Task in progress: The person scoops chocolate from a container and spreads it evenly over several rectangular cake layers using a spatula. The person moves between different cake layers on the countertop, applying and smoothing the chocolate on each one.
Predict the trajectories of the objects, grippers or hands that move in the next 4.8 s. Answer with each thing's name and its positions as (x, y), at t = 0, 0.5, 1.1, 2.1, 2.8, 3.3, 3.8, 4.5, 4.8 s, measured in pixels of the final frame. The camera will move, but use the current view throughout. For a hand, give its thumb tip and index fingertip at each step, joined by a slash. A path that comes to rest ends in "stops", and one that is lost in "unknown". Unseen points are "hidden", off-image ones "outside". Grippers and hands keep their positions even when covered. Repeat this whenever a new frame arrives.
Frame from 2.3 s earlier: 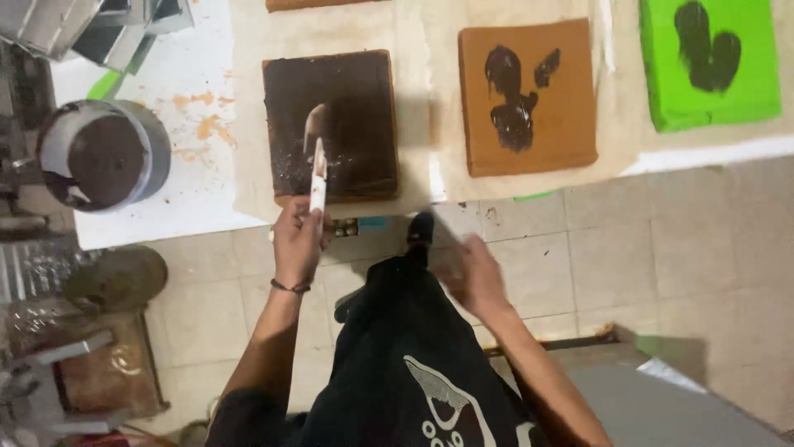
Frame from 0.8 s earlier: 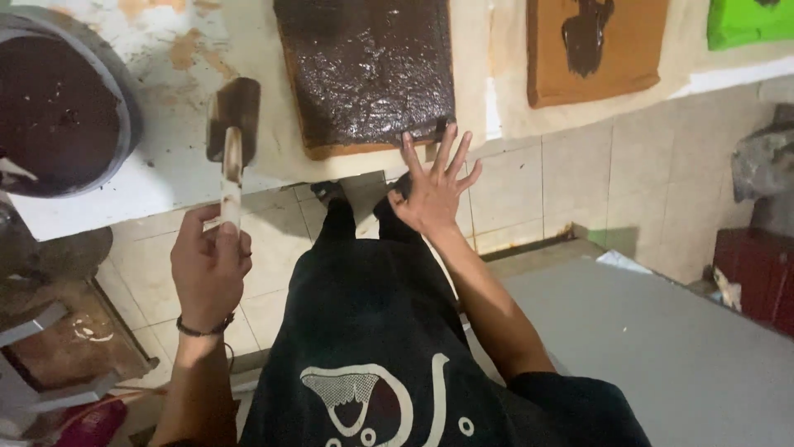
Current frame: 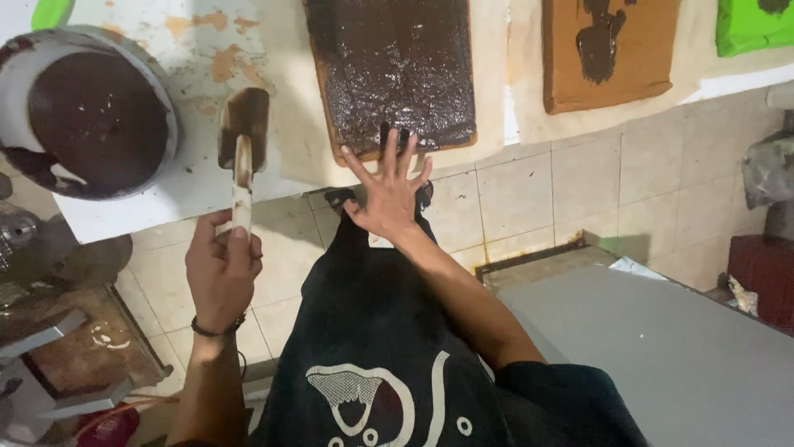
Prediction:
white-handled spatula: (243, 168) (283, 125) (565, 46) (584, 85) outside outside outside (618, 76) (599, 18)
left hand: (234, 228)/(241, 212) (268, 191)/(275, 175) (525, 102)/(520, 104) (554, 109)/(565, 93) (548, 38)/(558, 5) (572, 55)/(571, 20) (613, 34)/outside (591, 87)/(593, 81) (576, 36)/(584, 24)
right hand: (351, 203)/(344, 149) (409, 216)/(402, 166) unknown

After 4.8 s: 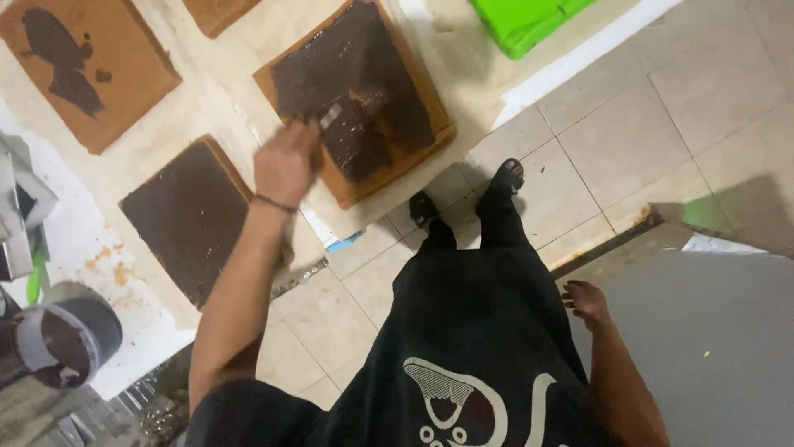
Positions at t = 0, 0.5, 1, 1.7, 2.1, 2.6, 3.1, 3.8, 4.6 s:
white-handled spatula: (330, 118) (321, 52) (394, 155) (374, 172) (279, 87) (344, 191) (344, 195) (372, 198) (433, 152)
left hand: (314, 145)/(316, 132) (299, 78)/(309, 66) (352, 173)/(358, 164) (339, 201)/(340, 201) (250, 121)/(257, 108) (305, 217)/(310, 209) (327, 246)/(331, 234) (394, 225)/(381, 216) (467, 201)/(454, 182)
right hand: (569, 284)/(571, 283) (566, 296)/(567, 295) (572, 270)/(572, 272) (572, 262)/(570, 261) (578, 253)/(578, 251) (564, 260)/(565, 260) (586, 226)/(584, 223) (664, 137)/(663, 137) (619, 126)/(621, 125)

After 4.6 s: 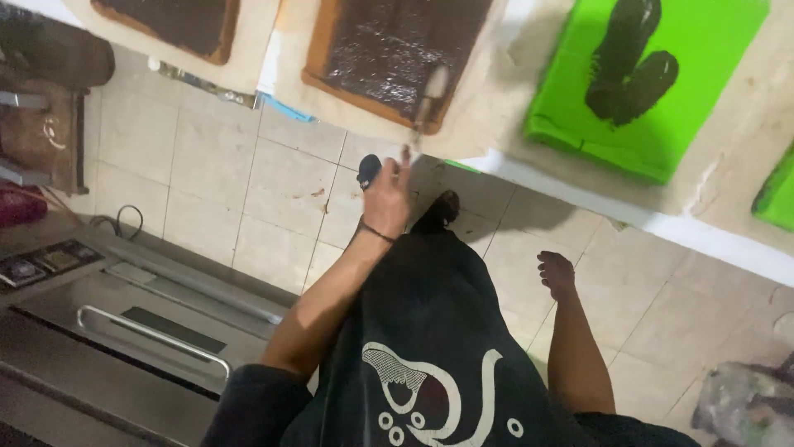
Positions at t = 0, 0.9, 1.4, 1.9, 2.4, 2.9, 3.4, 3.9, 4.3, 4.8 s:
white-handled spatula: (421, 120) (357, 67) (373, 36) (370, 4) outside outside (373, 6) (348, 114) (319, 134) outside
left hand: (400, 180)/(408, 158) (342, 122)/(345, 132) (352, 88)/(354, 101) (345, 58)/(342, 70) (362, 25)/(358, 40) outside/(301, 12) (327, 33)/(334, 26) (310, 158)/(326, 137) (289, 190)/(297, 171) outside
right hand: (539, 256)/(541, 257) (519, 254)/(523, 254) (509, 264)/(513, 264) (497, 270)/(502, 270) (483, 274)/(489, 275) (469, 277)/(474, 278) (454, 282)/(456, 284) (479, 260)/(482, 260) (486, 250)/(488, 250) (478, 234)/(479, 234)

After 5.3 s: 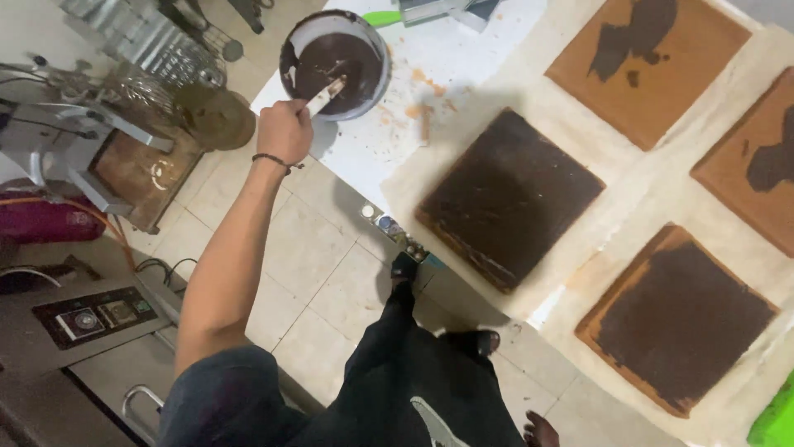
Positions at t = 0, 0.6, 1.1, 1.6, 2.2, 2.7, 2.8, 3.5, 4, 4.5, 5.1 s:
white-handled spatula: (326, 94) (300, 83) (286, 106) (244, 134) (245, 93) (274, 93) (297, 89) (656, 279) (599, 301) (658, 238) (641, 256)
left hand: (300, 109)/(309, 120) (277, 122)/(285, 113) (263, 148)/(270, 141) (225, 181)/(235, 172) (226, 147)/(237, 142) (255, 150)/(266, 142) (274, 148)/(287, 141) (600, 290)/(605, 285) (554, 310)/(561, 303) (614, 240)/(613, 239) (591, 233)/(603, 235)
right hand: (525, 410)/(522, 411) (531, 383)/(528, 385) (520, 388)/(517, 390) (515, 396)/(513, 387) (520, 408)/(515, 413) (532, 402)/(528, 393) (540, 397)/(534, 392) outside outside outside outside

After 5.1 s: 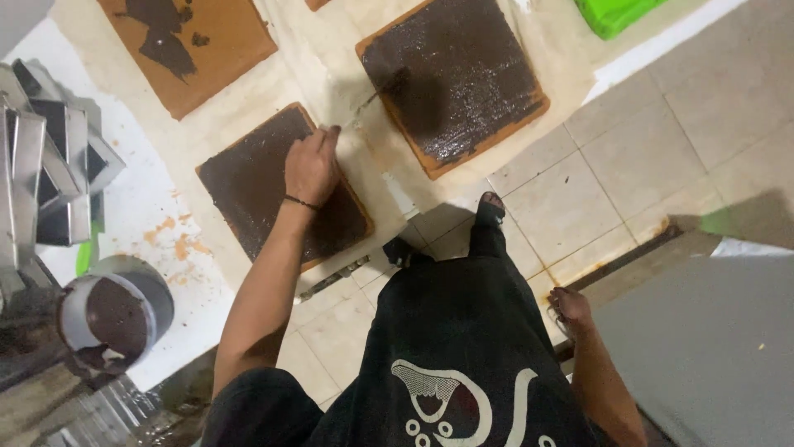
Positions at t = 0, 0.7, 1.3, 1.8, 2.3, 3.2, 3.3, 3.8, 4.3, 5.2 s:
white-handled spatula: (370, 101) (395, 182) (407, 184) (430, 155) (512, 159) (564, 144) (515, 150) (467, 204) (574, 140) (453, 87)
left hand: (331, 143)/(340, 130) (361, 215)/(372, 201) (365, 216)/(377, 202) (418, 223)/(423, 192) (527, 230)/(519, 200) (567, 216)/(563, 189) (535, 218)/(530, 189) (493, 248)/(488, 231) (565, 189)/(567, 195) (422, 137)/(425, 133)
right hand: (554, 290)/(553, 291) (521, 309)/(524, 308) (522, 313)/(523, 312) (587, 295)/(582, 303) (673, 189)/(673, 187) (680, 179)/(678, 180) (679, 178)/(679, 181) (671, 168)/(672, 172) (654, 177)/(654, 179) (625, 302)/(615, 298)

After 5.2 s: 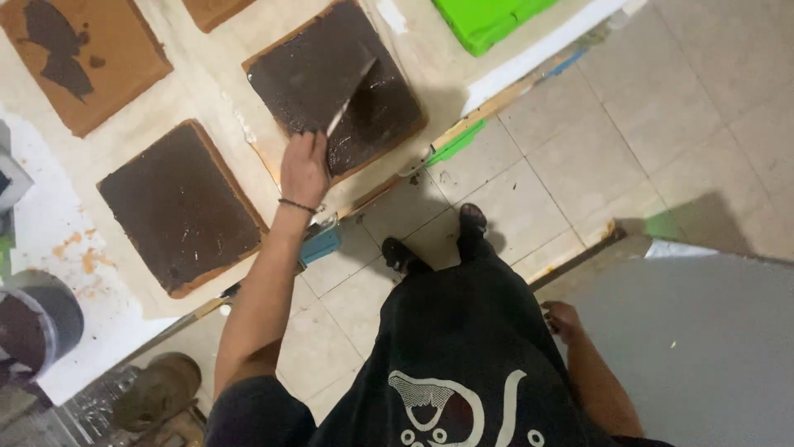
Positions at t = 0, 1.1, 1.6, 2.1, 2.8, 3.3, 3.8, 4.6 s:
white-handled spatula: (346, 103) (351, 185) (357, 239) (386, 244) (326, 206) (234, 219) (219, 199) (293, 112)
left hand: (319, 151)/(324, 146) (341, 245)/(343, 227) (391, 281)/(376, 265) (424, 306)/(410, 280) (335, 266)/(334, 247) (236, 277)/(241, 260) (215, 259)/(220, 239) (292, 176)/(299, 162)
right hand: (547, 306)/(541, 302) (541, 291)/(542, 294) (551, 201)/(548, 194) (426, 228)/(401, 231) (367, 181)/(327, 178) (358, 215)/(317, 169) (381, 204)/(367, 156) (371, 86)/(388, 47)

